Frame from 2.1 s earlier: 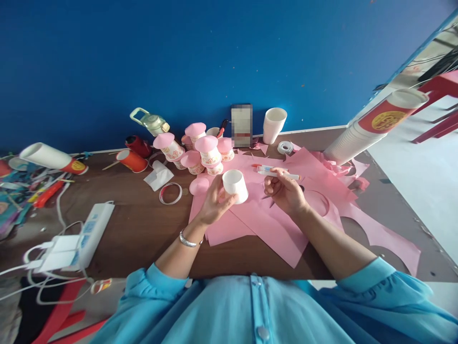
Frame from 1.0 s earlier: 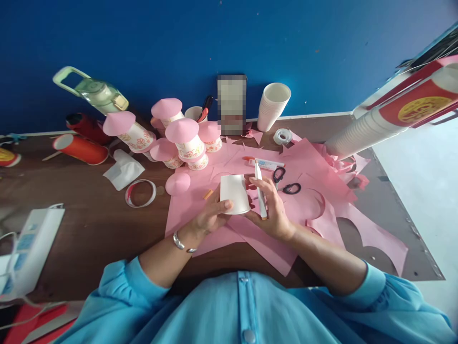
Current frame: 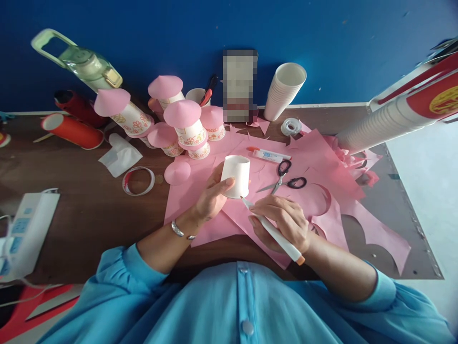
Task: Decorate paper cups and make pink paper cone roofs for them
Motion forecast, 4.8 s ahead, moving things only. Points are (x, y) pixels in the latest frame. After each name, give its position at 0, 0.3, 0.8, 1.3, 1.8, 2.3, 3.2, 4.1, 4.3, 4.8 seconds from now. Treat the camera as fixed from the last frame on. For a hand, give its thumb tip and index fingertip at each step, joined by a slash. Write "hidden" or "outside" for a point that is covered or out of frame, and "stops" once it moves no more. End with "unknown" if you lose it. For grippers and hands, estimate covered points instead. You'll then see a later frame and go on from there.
left hand: (233, 177)/(239, 159) (236, 179)/(237, 159) (237, 180)/(238, 158) (238, 181)/(238, 159) (235, 181)/(241, 161) (229, 170)/(241, 170) (233, 173)/(246, 168) stops

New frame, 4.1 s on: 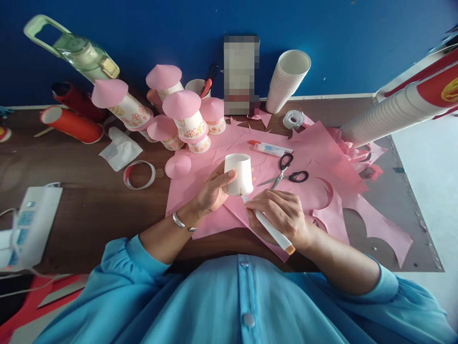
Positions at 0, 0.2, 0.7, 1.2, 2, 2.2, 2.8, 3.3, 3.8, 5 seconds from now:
white craft knife with orange end: (270, 226) (270, 229) (278, 229) (276, 226) (273, 228) (272, 228) (279, 232) (280, 230) (279, 229) (280, 235)

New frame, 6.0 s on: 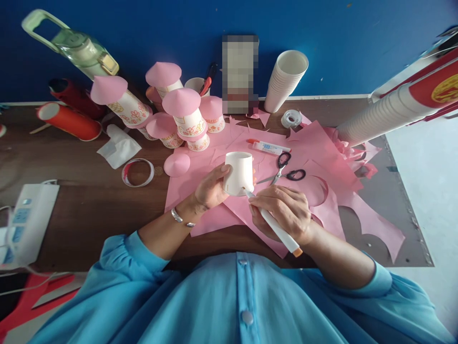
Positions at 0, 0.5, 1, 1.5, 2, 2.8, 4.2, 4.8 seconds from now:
white paper cup: (239, 174) (237, 175) (237, 173) (237, 173) (238, 175) (238, 173) (236, 170) (238, 163)
white craft knife with orange end: (276, 226) (270, 230) (280, 234) (278, 229) (276, 227) (279, 238) (272, 194) (271, 190)
left hand: (233, 164)/(252, 160) (230, 174)/(251, 167) (230, 163)/(247, 160) (231, 167)/(249, 163) (233, 168)/(253, 165) (232, 167)/(249, 160) (229, 159)/(247, 159) (241, 182)/(246, 163)
right hand: (254, 202)/(251, 206) (252, 206)/(246, 213) (256, 207)/(252, 211) (256, 203)/(252, 208) (255, 202)/(251, 206) (256, 210)/(251, 218) (248, 195)/(253, 176) (258, 180)/(253, 178)

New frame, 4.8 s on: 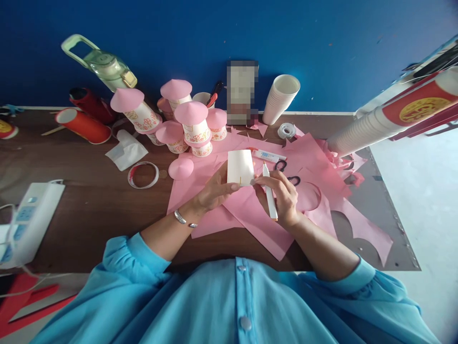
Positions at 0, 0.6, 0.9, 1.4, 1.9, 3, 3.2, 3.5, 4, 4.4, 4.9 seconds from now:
white craft knife with orange end: (269, 192) (269, 184) (274, 177) (266, 179) (274, 181) (283, 210) (286, 212) (285, 215) (285, 214) (283, 209) (282, 208)
left hand: (242, 185)/(246, 168) (254, 194)/(238, 154) (253, 190)/(239, 154) (254, 193)/(237, 154) (245, 189)/(252, 173) (244, 186)/(249, 169) (246, 188)/(250, 173) (248, 190)/(252, 165) (248, 188)/(252, 175) (243, 183)/(248, 164) (251, 189)/(252, 169)
right hand: (257, 183)/(253, 181) (251, 184)/(256, 172) (253, 183)/(263, 164) (244, 191)/(256, 167) (245, 195)/(263, 167) (262, 195)/(259, 193) (265, 196)/(261, 196) (264, 198)/(258, 197) (264, 196)/(260, 194) (264, 193)/(262, 188) (264, 193)/(264, 186)

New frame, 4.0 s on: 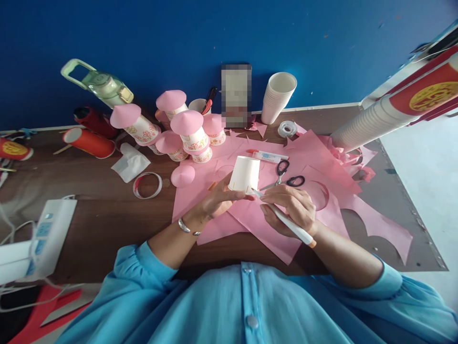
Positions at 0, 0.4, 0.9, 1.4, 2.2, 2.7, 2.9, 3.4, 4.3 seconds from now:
left hand: (249, 194)/(252, 179) (243, 189)/(249, 168) (252, 195)/(252, 173) stops

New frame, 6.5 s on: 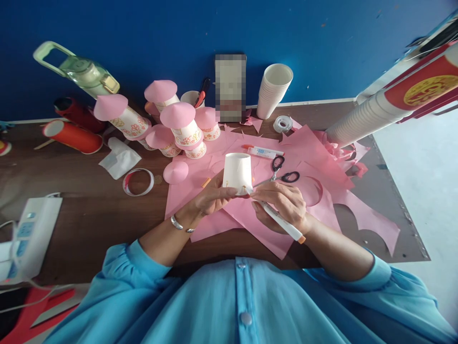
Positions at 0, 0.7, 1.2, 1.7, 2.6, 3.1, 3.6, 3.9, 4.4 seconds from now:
right hand: (256, 198)/(250, 198) (257, 196)/(251, 196) (262, 195)/(259, 191) (255, 198)/(251, 193) (254, 199)/(248, 200) (254, 199)/(247, 199) (254, 198)/(247, 196) (255, 199)/(247, 198) (261, 196)/(256, 194)

